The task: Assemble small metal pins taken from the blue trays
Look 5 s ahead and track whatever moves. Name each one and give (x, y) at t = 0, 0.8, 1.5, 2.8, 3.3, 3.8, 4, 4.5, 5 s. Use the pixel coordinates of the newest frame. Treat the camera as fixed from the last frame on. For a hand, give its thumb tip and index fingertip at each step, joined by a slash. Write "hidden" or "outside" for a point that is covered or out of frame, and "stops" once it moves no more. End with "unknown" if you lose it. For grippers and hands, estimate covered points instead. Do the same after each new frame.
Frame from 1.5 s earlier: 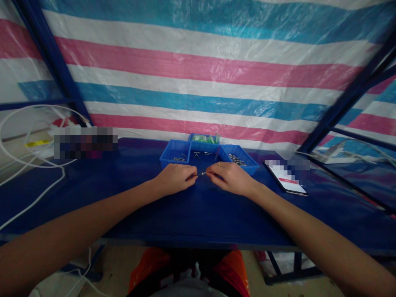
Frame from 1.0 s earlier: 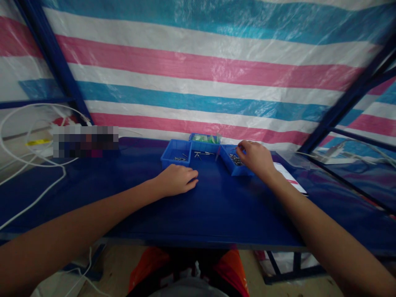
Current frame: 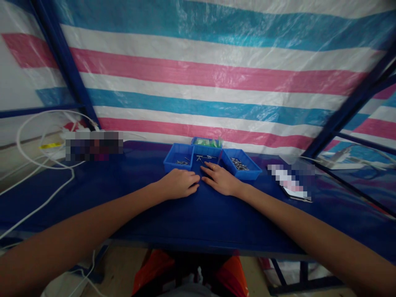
left hand: (196, 186)/(193, 185) (198, 187)/(199, 183) (197, 184)/(195, 185) (202, 182)/(199, 181) (203, 188)/(204, 186) (197, 186)/(196, 185) (199, 186)/(197, 185) (201, 187)/(197, 185) (201, 183)/(199, 183)
right hand: (201, 178)/(199, 166) (205, 192)/(203, 194) (206, 188)/(202, 186) (208, 184)/(207, 186) (206, 188)/(205, 190) (206, 188)/(202, 184) (206, 188)/(202, 186) (207, 186)/(205, 186) (207, 186)/(206, 187)

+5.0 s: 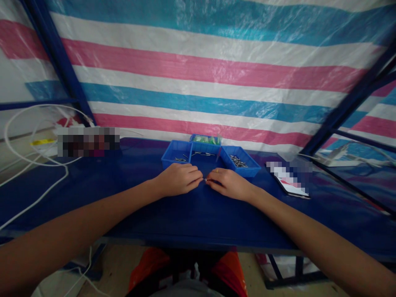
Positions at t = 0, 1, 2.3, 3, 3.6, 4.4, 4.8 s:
right hand: (207, 183)/(206, 185) (207, 186)/(202, 185) (205, 188)/(206, 190) (211, 176)/(209, 176) (211, 177)/(208, 176) (207, 183)/(206, 183) (206, 185)/(206, 184)

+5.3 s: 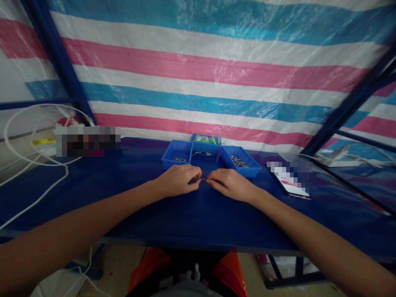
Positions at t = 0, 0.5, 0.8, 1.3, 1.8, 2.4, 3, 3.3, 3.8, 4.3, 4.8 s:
left hand: (198, 181)/(197, 180) (198, 179)/(196, 179) (202, 184)/(200, 183) (204, 187)/(202, 187) (202, 181)/(201, 180) (200, 187)/(196, 187) (200, 179)/(198, 179) (203, 183)/(203, 181) (197, 175)/(196, 176) (197, 175)/(196, 175) (199, 176)/(192, 178)
right hand: (207, 183)/(206, 183) (211, 178)/(210, 179) (209, 183)/(208, 185) (208, 187)/(209, 189) (209, 183)/(209, 183) (208, 187)/(205, 187) (209, 182)/(208, 182) (206, 185)/(206, 187) (211, 178)/(209, 178) stops

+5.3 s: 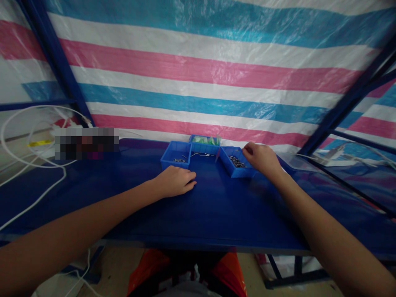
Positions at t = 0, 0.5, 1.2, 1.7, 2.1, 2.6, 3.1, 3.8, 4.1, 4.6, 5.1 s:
left hand: (194, 183)/(189, 183) (194, 184)/(190, 183) (193, 184)/(189, 183) (193, 184)/(190, 184) (196, 184)/(194, 183) (198, 185)/(194, 184) (198, 180)/(195, 181) (198, 178)/(196, 178) (201, 180)/(200, 179) (198, 181)/(195, 181) (197, 175)/(198, 175)
right hand: (245, 150)/(245, 151) (212, 177)/(207, 174) (203, 158)/(201, 158) (207, 164)/(202, 162) (210, 178)/(201, 172) (204, 183)/(202, 184) (207, 181)/(205, 182) (206, 181)/(205, 182) (205, 183)/(204, 184) (206, 178)/(203, 178) (207, 178)/(205, 179)

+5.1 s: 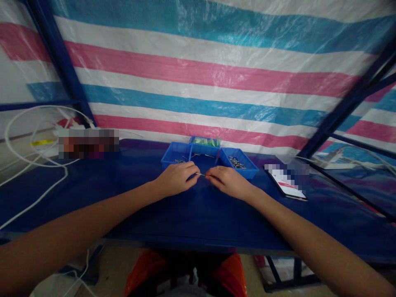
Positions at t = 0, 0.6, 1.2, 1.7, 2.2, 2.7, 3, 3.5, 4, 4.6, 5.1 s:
left hand: (198, 176)/(198, 176) (200, 184)/(203, 183) (199, 181)/(197, 180) (195, 177)/(193, 179) (201, 181)/(200, 180) (196, 177)/(193, 178) (197, 182)/(193, 182) (198, 183)/(194, 183) (197, 180)/(192, 181) (202, 182)/(200, 181) (197, 178)/(193, 178)
right hand: (207, 178)/(205, 180) (204, 182)/(203, 184) (205, 182)/(202, 183) (208, 178)/(206, 179) (204, 185)/(205, 187) (209, 178)/(207, 179) (206, 181)/(204, 181) (207, 180)/(205, 180) (209, 177)/(207, 178) (205, 185)/(206, 188) (209, 177)/(208, 178)

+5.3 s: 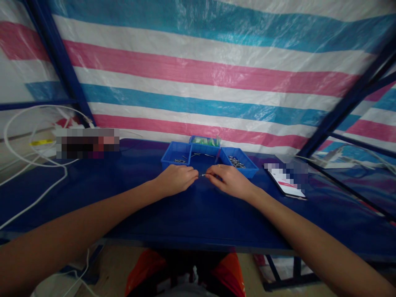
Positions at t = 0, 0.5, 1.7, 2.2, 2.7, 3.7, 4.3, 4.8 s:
right hand: (207, 177)/(206, 177) (207, 177)/(209, 180) (209, 175)/(206, 175) (208, 177)/(209, 179) (207, 179)/(208, 181) (206, 180)/(208, 183) (205, 183)/(208, 186) (207, 177)/(206, 178)

